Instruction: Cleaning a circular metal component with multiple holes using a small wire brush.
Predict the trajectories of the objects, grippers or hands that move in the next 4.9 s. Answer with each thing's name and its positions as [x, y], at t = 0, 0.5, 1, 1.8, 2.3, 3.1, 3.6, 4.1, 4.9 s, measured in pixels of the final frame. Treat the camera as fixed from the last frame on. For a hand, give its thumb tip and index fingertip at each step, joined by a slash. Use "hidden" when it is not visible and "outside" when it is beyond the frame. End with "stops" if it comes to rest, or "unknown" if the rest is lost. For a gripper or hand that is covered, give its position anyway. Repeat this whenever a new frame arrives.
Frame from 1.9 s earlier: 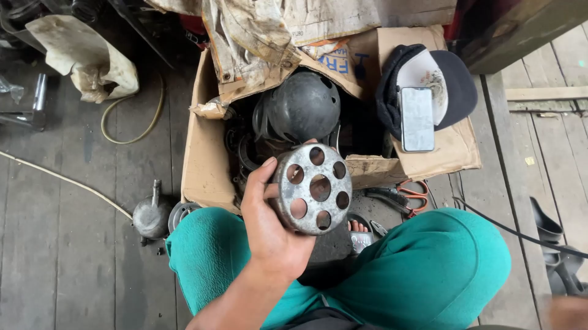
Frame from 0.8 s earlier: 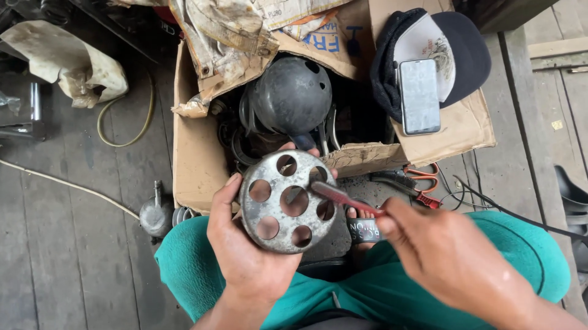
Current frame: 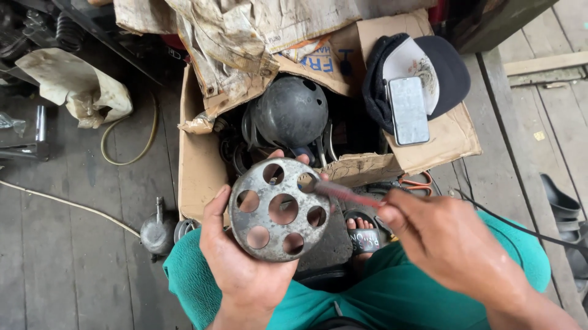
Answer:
round metal part with holes: [280, 209] [268, 216] [270, 204] [274, 204] [276, 204] [277, 202] [276, 204] [273, 203] [279, 204]
small red wire brush: [355, 197] [326, 182] [356, 184] [359, 183] [366, 183] [365, 194] [365, 196] [365, 186] [356, 202]
left hand: [225, 187]/[279, 158] [211, 192]/[269, 157] [218, 180]/[274, 149] [217, 176]/[271, 146] [217, 180]/[270, 150] [222, 182]/[275, 154] [218, 174]/[272, 144] [216, 163]/[275, 131] [226, 181]/[281, 152]
right hand: [378, 219]/[393, 232] [358, 203]/[382, 206] [375, 213]/[393, 227] [376, 213]/[397, 227] [382, 216]/[403, 230] [382, 213]/[403, 230] [383, 209]/[402, 226] [378, 217]/[398, 229] [370, 244]/[391, 248]

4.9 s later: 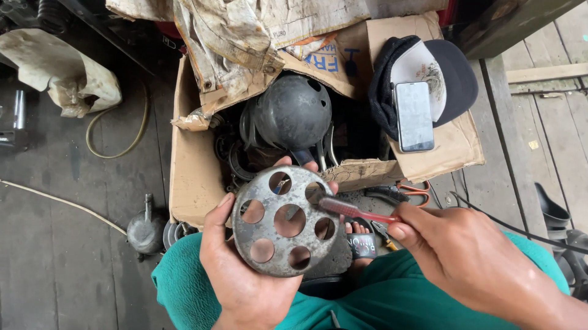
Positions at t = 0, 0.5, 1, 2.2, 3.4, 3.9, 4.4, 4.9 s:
round metal part with holes: [287, 221] [291, 218] [279, 220] [277, 221] [281, 215] [286, 214] [293, 199] [295, 193]
small red wire brush: [364, 215] [366, 282] [571, 200] [428, 68] [557, 126] [398, 279] [355, 227] [360, 226]
smartphone: [414, 116] [414, 116] [414, 116] [411, 116] [404, 76] stops
black and white cap: [423, 84] [423, 84] [423, 84] [400, 91] [417, 91] stops
left hand: [230, 194]/[290, 163] [236, 194]/[293, 163] [214, 198]/[279, 165] [217, 198]/[273, 164] [219, 193]/[277, 160] [226, 194]/[284, 157] [237, 177]/[296, 146] [245, 172]/[296, 147]
right hand: [378, 261]/[399, 266] [390, 286]/[409, 285] [586, 148]/outside [404, 99]/[459, 67] [467, 135]/[481, 130] [426, 294]/[421, 298] [380, 243]/[385, 236] [385, 233]/[391, 232]

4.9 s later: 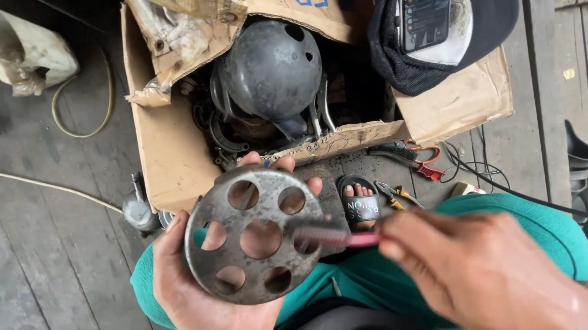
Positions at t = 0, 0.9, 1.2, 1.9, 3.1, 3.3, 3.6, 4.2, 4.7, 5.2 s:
round metal part with holes: [256, 236] [224, 293] [227, 292] [240, 275] [219, 299] [239, 263] [251, 270] [270, 273] [267, 278] [289, 270]
small red wire brush: [354, 238] [372, 194] [377, 66] [392, 34] [317, 250] [325, 243] [349, 243] [379, 203] [374, 213] [354, 226]
left hand: [179, 218]/[254, 164] [121, 281]/[206, 208] [133, 279]/[211, 214] [150, 258]/[223, 200] [121, 286]/[204, 220] [145, 252]/[227, 186] [164, 254]/[243, 191] [192, 249]/[267, 191] [193, 257]/[267, 190] [220, 243]/[294, 189]
right hand: [384, 249]/[392, 247] [358, 205]/[398, 224] [383, 78]/[392, 90] [390, 45]/[398, 55] [356, 274]/[370, 256] [356, 270]/[367, 271] [379, 257]/[394, 252] [400, 224]/[401, 226] [392, 224]/[397, 229] [383, 235]/[390, 243]

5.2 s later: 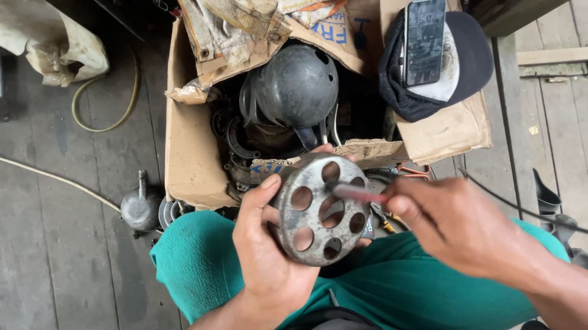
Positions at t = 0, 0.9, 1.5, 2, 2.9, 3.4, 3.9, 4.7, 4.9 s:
round metal part with holes: [322, 210] [320, 209] [319, 209] [317, 208] [317, 205] [314, 205] [307, 203] [300, 201] [286, 198]
small red wire brush: [369, 196] [370, 189] [372, 189] [367, 203] [380, 174] [366, 213] [370, 197] [370, 189] [375, 185]
left hand: [273, 178]/[330, 149] [264, 177]/[318, 149] [262, 177]/[320, 146] [261, 177]/[317, 148] [259, 176]/[312, 146] [257, 176]/[309, 146] [248, 175]/[305, 142] [239, 175]/[298, 139] [220, 175]/[285, 138]
right hand: [395, 199]/[398, 214] [396, 191]/[403, 207] [395, 194]/[400, 206] [390, 200]/[397, 214] [401, 190]/[409, 206] [392, 209]/[402, 225] [396, 201]/[406, 224] [392, 195]/[391, 203] [396, 189]/[395, 199]

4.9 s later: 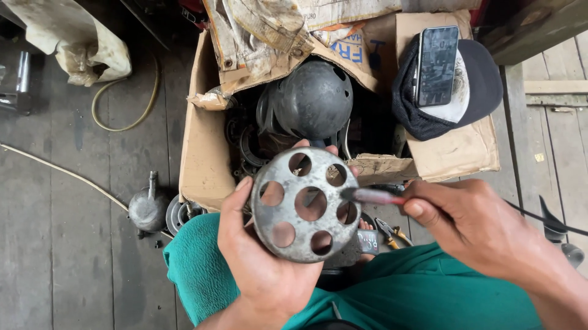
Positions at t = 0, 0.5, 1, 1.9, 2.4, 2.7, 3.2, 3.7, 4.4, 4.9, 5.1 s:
small red wire brush: [390, 199] [380, 212] [393, 196] [389, 197] [390, 201] [393, 191] [393, 193] [383, 213] [376, 226] [380, 220] [389, 200]
left hand: [247, 178]/[308, 147] [253, 181]/[313, 147] [258, 183]/[320, 149] [250, 180]/[311, 149] [247, 179]/[308, 149] [250, 176]/[310, 145] [250, 165]/[314, 133] [254, 145]/[325, 111] [252, 126]/[333, 87] [248, 134]/[328, 99] [251, 133]/[331, 97]
right hand: [411, 203]/[408, 214] [405, 215]/[399, 219] [414, 207]/[416, 213] [411, 213]/[417, 218] [409, 220]/[417, 227] [416, 206]/[422, 216] [416, 206]/[426, 219] [412, 213]/[418, 222] [409, 218]/[413, 222] [410, 217]/[414, 218] [414, 216]/[417, 218]

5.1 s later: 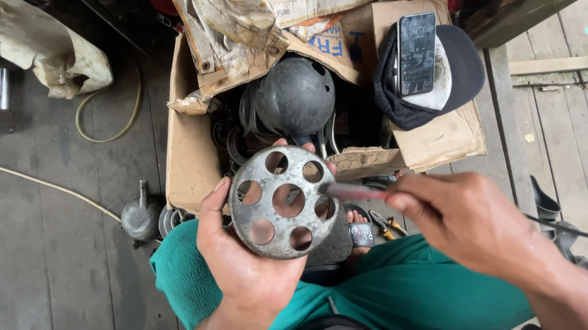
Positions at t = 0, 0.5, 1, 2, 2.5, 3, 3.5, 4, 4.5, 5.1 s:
small red wire brush: [370, 193] [372, 186] [372, 185] [368, 195] [365, 197] [366, 190] [357, 213] [355, 218] [358, 216] [366, 211]
left hand: [211, 138]/[292, 95] [211, 138]/[290, 95] [208, 137]/[289, 92] [210, 134]/[291, 89] [209, 132]/[289, 89] [222, 181]/[279, 147] [224, 179]/[282, 146] [210, 129]/[292, 84] [212, 126]/[293, 81] [213, 139]/[288, 96]

